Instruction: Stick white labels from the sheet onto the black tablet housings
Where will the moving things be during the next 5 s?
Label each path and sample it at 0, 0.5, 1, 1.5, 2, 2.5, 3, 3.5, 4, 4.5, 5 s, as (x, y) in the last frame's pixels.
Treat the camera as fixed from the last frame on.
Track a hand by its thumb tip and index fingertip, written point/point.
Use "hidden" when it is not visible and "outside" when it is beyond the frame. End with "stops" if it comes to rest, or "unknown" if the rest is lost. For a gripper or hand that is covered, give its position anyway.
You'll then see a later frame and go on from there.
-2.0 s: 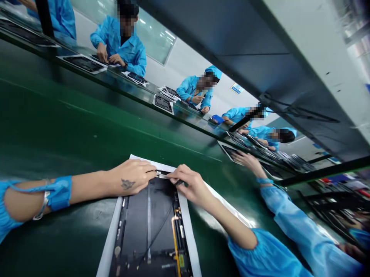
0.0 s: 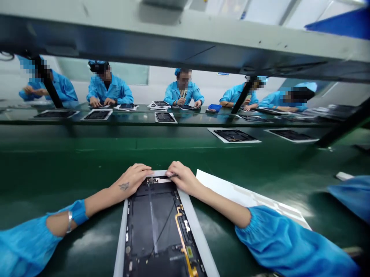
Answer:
black tablet housing on white paper: (159, 229) (162, 215) (142, 130) (110, 131) stops
black tablet housing on white paper: (234, 135) (234, 135) (234, 135) (234, 135) (234, 135) (234, 135) (215, 134) (211, 134) (204, 135) (156, 173) (150, 204)
black tweezers: (173, 175) (185, 159) (190, 157) (189, 162) (188, 164) (182, 164) hidden hidden hidden hidden (364, 211)
left hand: (144, 177)/(153, 174) (144, 163)/(140, 168) (125, 125)/(121, 123) (165, 169)/(169, 160) (164, 168)/(168, 160) (171, 198)/(177, 191) (168, 201)/(180, 195) (176, 204)/(180, 196) (169, 193)/(179, 187) (148, 201)/(157, 199) (223, 241)/(223, 227)
right hand: (170, 174)/(166, 178) (182, 157)/(179, 160) (187, 155)/(183, 159) (185, 160)/(182, 165) (183, 163)/(180, 167) (181, 165)/(177, 167) (200, 136)/(202, 132) (196, 137)/(198, 134) (186, 138)/(187, 135) (184, 181)/(181, 181) (365, 202)/(320, 198)

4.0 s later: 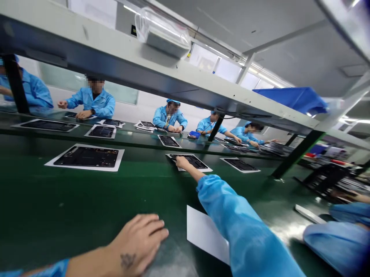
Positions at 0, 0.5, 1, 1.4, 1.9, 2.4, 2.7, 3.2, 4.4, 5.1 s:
black tablet housing on white paper: (190, 162) (144, 221) outside stops
black tweezers: hidden hidden (353, 270) (286, 245) (250, 226) (244, 224) (245, 221) (220, 212) (164, 201) (163, 201)
white label sheet: (208, 233) (208, 233) (208, 233) (208, 241) (220, 256) (223, 257) (225, 256) (222, 254) stops
small white label: hidden hidden hidden hidden hidden hidden (230, 235) (200, 224) (155, 223) (155, 224)
left hand: (155, 242)/(167, 232) (128, 267)/(141, 259) outside outside/(247, 276) (221, 256)/(230, 247) (222, 256)/(235, 254) (219, 257)/(235, 255) (141, 210)/(139, 211) (133, 224)/(140, 227) (133, 225)/(140, 227)
right hand: (172, 163)/(173, 160) (184, 240)/(178, 236) (355, 262)/(309, 248) (273, 242)/(262, 237) (244, 222)/(238, 229) (238, 219)/(237, 231) (241, 213)/(237, 223) (222, 208)/(211, 212) (157, 198)/(164, 212) (156, 198)/(164, 211)

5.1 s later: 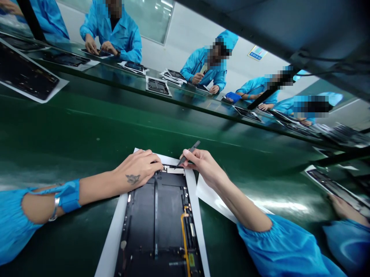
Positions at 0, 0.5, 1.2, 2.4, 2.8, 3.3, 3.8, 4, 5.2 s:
black tweezers: (188, 155) (188, 154) (187, 162) (201, 161) (201, 161) (200, 161) (211, 156) (190, 161) (187, 181)
left hand: (155, 167)/(160, 170) (153, 167)/(164, 169) (153, 167)/(163, 167) (150, 169)/(167, 171) (151, 169)/(167, 171) (152, 169)/(167, 170) (163, 170)/(179, 170) (165, 170)/(171, 169) (158, 171)/(166, 171)
right hand: (182, 150)/(185, 163) (181, 150)/(184, 162) (178, 161)/(174, 165) (195, 156)/(190, 164) (196, 157)/(192, 165) (194, 157)/(191, 165) (204, 152)/(196, 156) (185, 162)/(180, 165) (181, 181)/(173, 179)

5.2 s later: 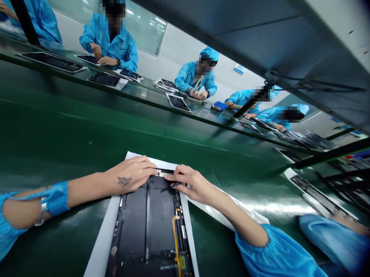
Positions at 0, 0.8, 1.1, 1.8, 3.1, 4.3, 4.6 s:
black tablet housing on white paper: (149, 228) (149, 228) (149, 228) (149, 228) (136, 109) (110, 81) (110, 81)
black tweezers: (178, 184) (178, 175) (181, 176) (170, 174) (189, 161) (182, 164) (182, 165)
left hand: (150, 174)/(158, 175) (148, 170)/(153, 175) (146, 169)/(153, 175) (147, 169)/(153, 175) (122, 97)/(117, 89) (167, 176)/(175, 170) (168, 176)/(175, 171)
right hand: (172, 184)/(165, 183) (174, 174)/(165, 176) (176, 175)/(170, 179) (164, 173)/(158, 175) (185, 156)/(177, 154) (181, 163)/(172, 158) (181, 163)/(173, 159)

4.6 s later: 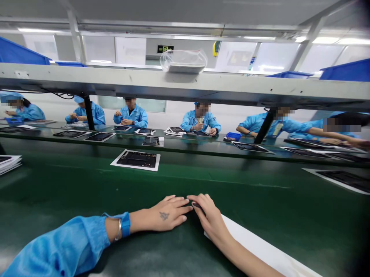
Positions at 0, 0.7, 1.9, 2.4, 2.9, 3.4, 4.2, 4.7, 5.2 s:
right hand: (195, 203)/(186, 199) (195, 204)/(186, 201) (195, 204)/(186, 202) (195, 204)/(187, 201) (196, 205)/(187, 202) (196, 205)/(187, 201) (196, 205)/(191, 207) (197, 203)/(192, 206) (196, 201)/(193, 204)

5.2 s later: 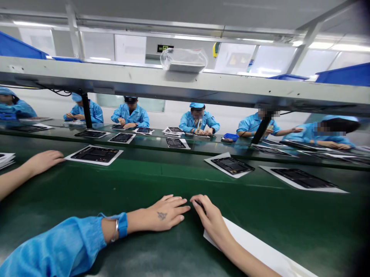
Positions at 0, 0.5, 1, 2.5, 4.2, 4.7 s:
black tablet housing on white paper: (231, 165) (231, 165) (231, 165) hidden (152, 255) (154, 251)
black tweezers: (198, 203) (199, 205) (187, 212) hidden outside outside
white label sheet: (259, 249) (259, 249) (259, 249) (259, 249) (259, 249) (265, 259)
left hand: (183, 218)/(192, 210) (183, 218)/(190, 209) (182, 216)/(189, 210) (182, 217)/(190, 210) outside outside
right hand: (194, 201)/(190, 204) (195, 202)/(192, 207) (189, 209)/(186, 216) unknown

